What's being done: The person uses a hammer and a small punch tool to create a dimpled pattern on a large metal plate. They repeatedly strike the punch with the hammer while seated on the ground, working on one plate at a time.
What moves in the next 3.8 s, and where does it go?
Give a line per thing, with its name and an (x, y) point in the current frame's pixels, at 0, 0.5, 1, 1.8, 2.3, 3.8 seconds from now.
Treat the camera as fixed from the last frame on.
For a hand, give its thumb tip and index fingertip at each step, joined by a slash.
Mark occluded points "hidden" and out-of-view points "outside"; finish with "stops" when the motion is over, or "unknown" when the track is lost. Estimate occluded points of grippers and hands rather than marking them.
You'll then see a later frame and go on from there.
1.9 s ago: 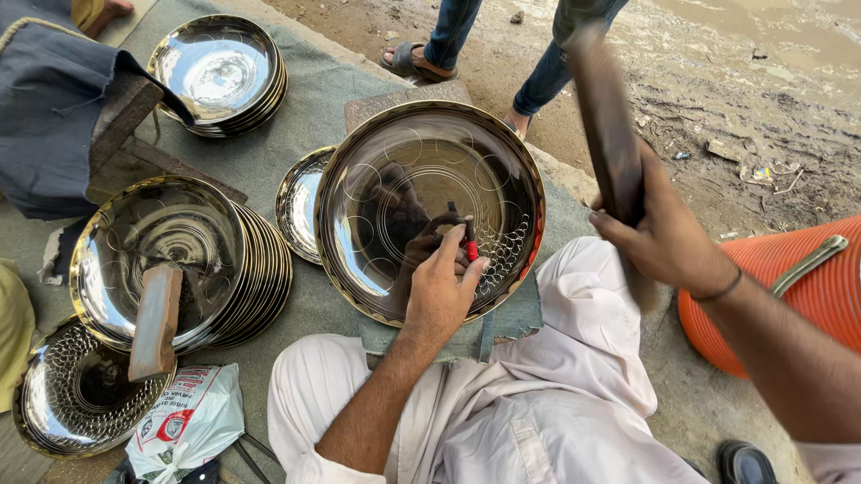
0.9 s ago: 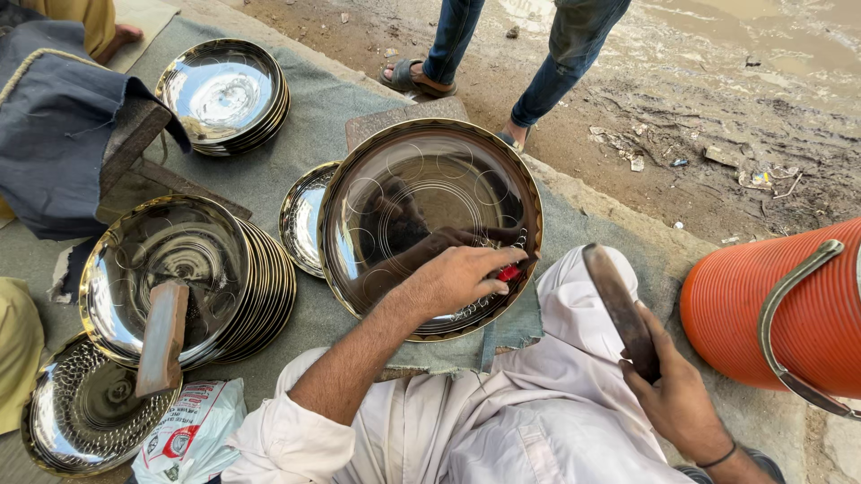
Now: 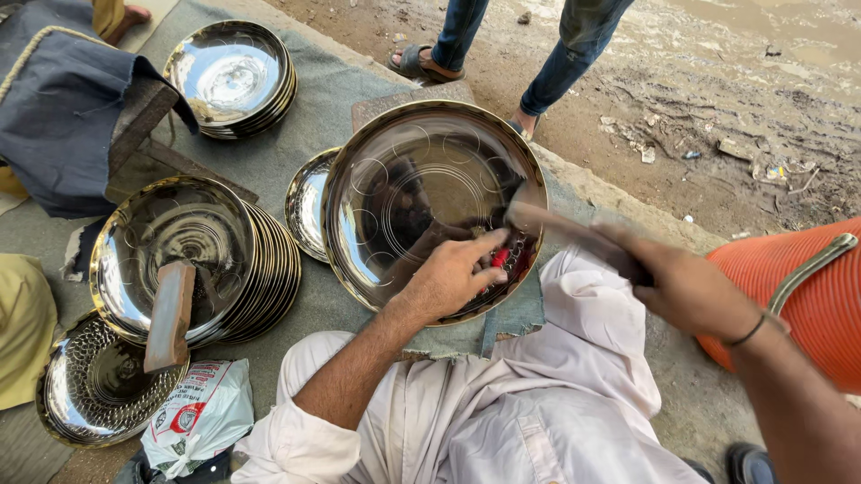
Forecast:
long dark wooden mallet stick: (632, 265) (621, 350) (607, 332) (689, 313) (586, 236) (559, 272)
small red-handled metal punch: (502, 255) (522, 301) (511, 295) (383, 279) (410, 283) (394, 289)
left hand: (505, 278)/(502, 231) (509, 319)/(541, 293) (502, 314)/(530, 282) (407, 293)/(377, 261) (420, 305)/(404, 262) (411, 304)/(387, 273)
right hand: (625, 288)/(625, 222) (621, 375)/(639, 317) (603, 347)/(619, 289) (531, 342)/(538, 315) (563, 294)/(575, 265) (563, 305)/(545, 239)

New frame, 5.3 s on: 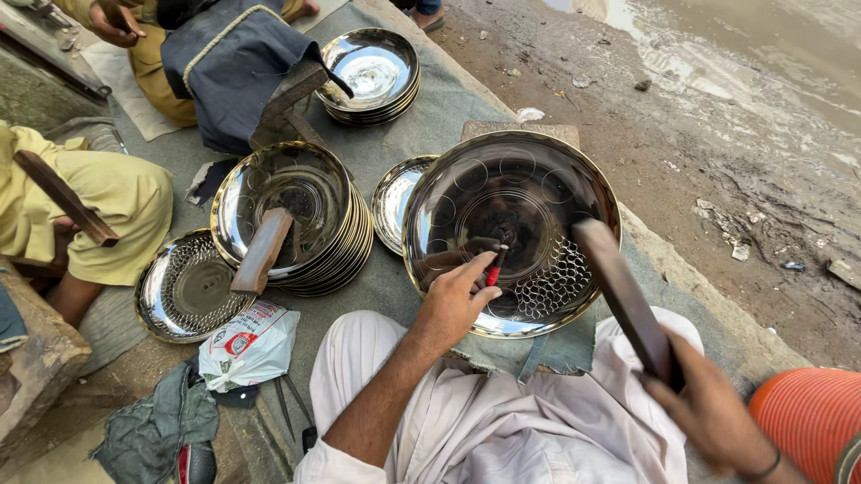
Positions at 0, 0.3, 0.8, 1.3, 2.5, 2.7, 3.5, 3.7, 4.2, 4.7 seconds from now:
long dark wooden mallet stick: (646, 336) (631, 256) (597, 237) (648, 383) (655, 272) (624, 272) (589, 211) (614, 227) (663, 371) (668, 332)
small red-handled metal punch: (494, 272) (488, 273) (479, 275) (521, 308) (512, 274) (511, 274) (473, 273) (489, 269) (538, 299) (510, 269)
left hand: (499, 294)/(491, 254) (495, 293)/(484, 255) (488, 294)/(473, 260) (512, 325)/(537, 296) (512, 295)/(514, 251) (516, 295)/(515, 251) (489, 287)/(468, 259) (502, 289)/(487, 254) (530, 320)/(553, 288) (517, 293)/(506, 255)
right hand: (639, 381)/(654, 325) (656, 279)/(611, 229) (611, 243)/(562, 217) (633, 409)/(660, 343) (655, 309)/(659, 229) (629, 301)/(601, 223) (572, 225)/(526, 168) (609, 238)/(565, 187) (643, 404)/(676, 341) (654, 368)/(684, 302)

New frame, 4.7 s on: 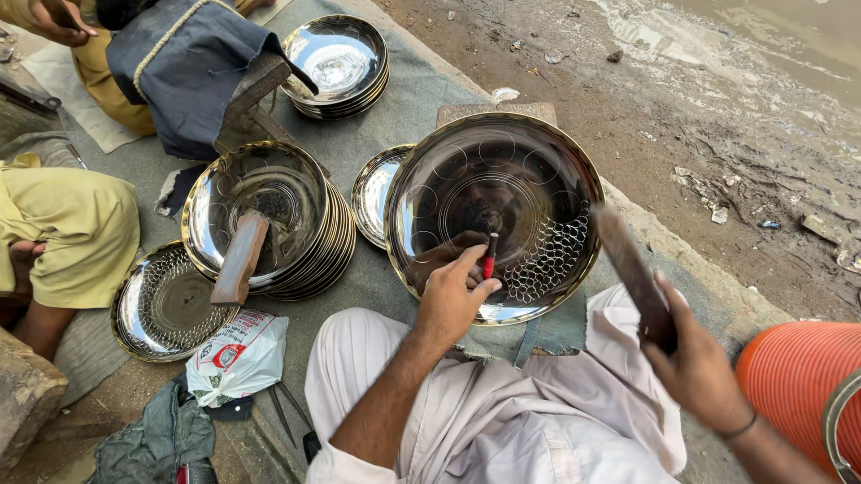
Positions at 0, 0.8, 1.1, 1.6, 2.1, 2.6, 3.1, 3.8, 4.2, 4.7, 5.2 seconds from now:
long dark wooden mallet stick: (651, 309) (557, 163) (572, 177) (633, 198) (548, 161) (629, 177) (643, 183) (599, 173) (588, 170) (647, 209) (695, 306)
small red-handled metal punch: (490, 261) (464, 266) (469, 262) (481, 258) (464, 268) (490, 254) (482, 268) (469, 274) (472, 276) (513, 257) (502, 257)
left hand: (499, 284)/(485, 247) (486, 278)/(464, 259) (488, 278)/(471, 255) (497, 280)/(481, 248) (486, 275)/(464, 268) (506, 274)/(491, 255) (502, 278)/(482, 247) (492, 274)/(465, 267) (493, 278)/(468, 273) (525, 278)/(509, 238) (517, 275)/(505, 240)
right hand: (640, 345)/(664, 278) (555, 202)/(491, 130) (596, 196)/(533, 169) (641, 234)/(601, 170) (550, 185)/(475, 135) (627, 188)/(555, 169) (659, 208)/(602, 152) (576, 190)/(513, 170) (549, 199)/(482, 184) (665, 244)/(617, 180) (672, 337)/(699, 265)

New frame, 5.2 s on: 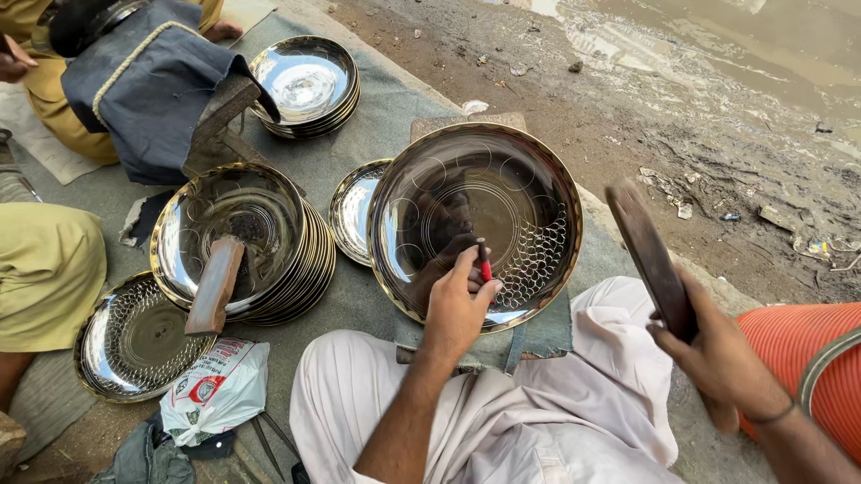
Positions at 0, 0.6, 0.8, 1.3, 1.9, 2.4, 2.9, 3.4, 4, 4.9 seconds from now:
long dark wooden mallet stick: (670, 302) (546, 195) (612, 219) (653, 369) (679, 366) (665, 358) (681, 348) (669, 261) (610, 203) (644, 199)
small red-handled metal punch: (484, 265) (474, 271) (502, 264) (541, 299) (542, 289) (542, 282) (522, 266) (519, 264) (487, 263) (499, 261)
left hand: (500, 282)/(486, 248) (492, 284)/(472, 257) (511, 285)/(498, 246) (528, 318)/(553, 288) (531, 305)/(558, 276) (532, 305)/(551, 263) (524, 290)/(522, 246) (522, 283)/(515, 245) (503, 280)/(482, 249) (516, 283)/(499, 250)
right hand: (651, 334)/(671, 262) (542, 222)/(488, 158) (623, 259)/(580, 189) (638, 407)/(666, 343) (647, 379)/(691, 322) (645, 389)/(676, 328) (655, 375)/(687, 323) (658, 300)/(653, 224) (618, 207)/(543, 190) (641, 218)/(579, 176)

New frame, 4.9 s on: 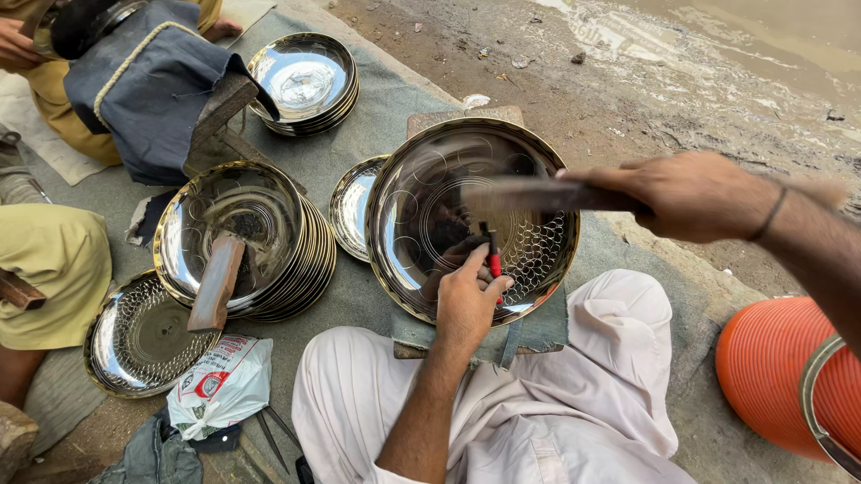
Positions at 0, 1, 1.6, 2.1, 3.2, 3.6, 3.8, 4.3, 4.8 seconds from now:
long dark wooden mallet stick: (639, 195) (557, 198) (617, 208) (570, 239) (611, 231) (599, 239) (629, 339) (626, 293) (553, 201)
small red-handled metal punch: (494, 259) (460, 275) (476, 272) (430, 280) (460, 266) (470, 261) (511, 281) (502, 268) (448, 273)
left hand: (511, 281)/(493, 248) (480, 287)/(460, 267) (496, 288)/(472, 259) (446, 289)/(430, 264) (476, 274)/(457, 249) (483, 272)/(467, 240) (510, 294)/(536, 263) (499, 286)/(510, 249) (466, 280)/(440, 257)
right hand: (636, 214)/(573, 172) (577, 200)/(513, 195) (589, 212)/(535, 184) (555, 279)/(580, 219) (589, 235)/(525, 205) (619, 267)/(565, 214) (630, 363)/(644, 297) (628, 324)/(628, 253) (556, 219)/(486, 186)

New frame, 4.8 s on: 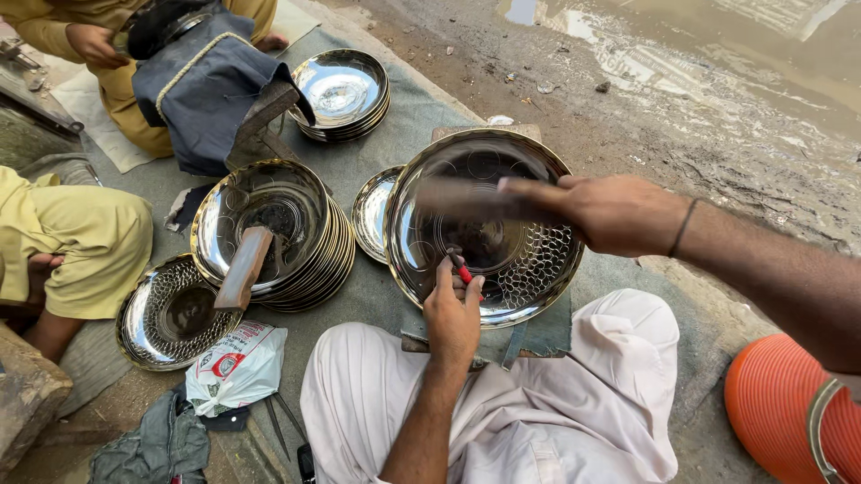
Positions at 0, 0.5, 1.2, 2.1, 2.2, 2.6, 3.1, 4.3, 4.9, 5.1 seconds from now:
long dark wooden mallet stick: (565, 204) (589, 182) (629, 260) (655, 366) (654, 367) (632, 328) (578, 201) (638, 284) (525, 209) (517, 211)
small red-handled metal punch: (463, 272) (466, 273) (510, 270) (526, 278) (528, 283) (510, 272) (463, 264) (520, 273) (470, 267) (472, 267)
left hand: (479, 279)/(456, 256) (483, 280)/(461, 261) (518, 287)/(512, 247) (519, 293)/(551, 267) (517, 296)/(548, 275) (509, 287)/(524, 253) (479, 271)/(457, 248) (518, 292)/(528, 255) (488, 274)/(466, 255) (489, 275)/(468, 256)
right hand: (568, 222)/(503, 188) (558, 209)/(499, 180) (640, 300)/(613, 231) (627, 377)/(675, 331) (621, 382)/(665, 331) (626, 343)/(648, 285) (565, 215)/(506, 180) (628, 320)/(631, 246) (550, 227)/(495, 181) (546, 219)/(481, 195)

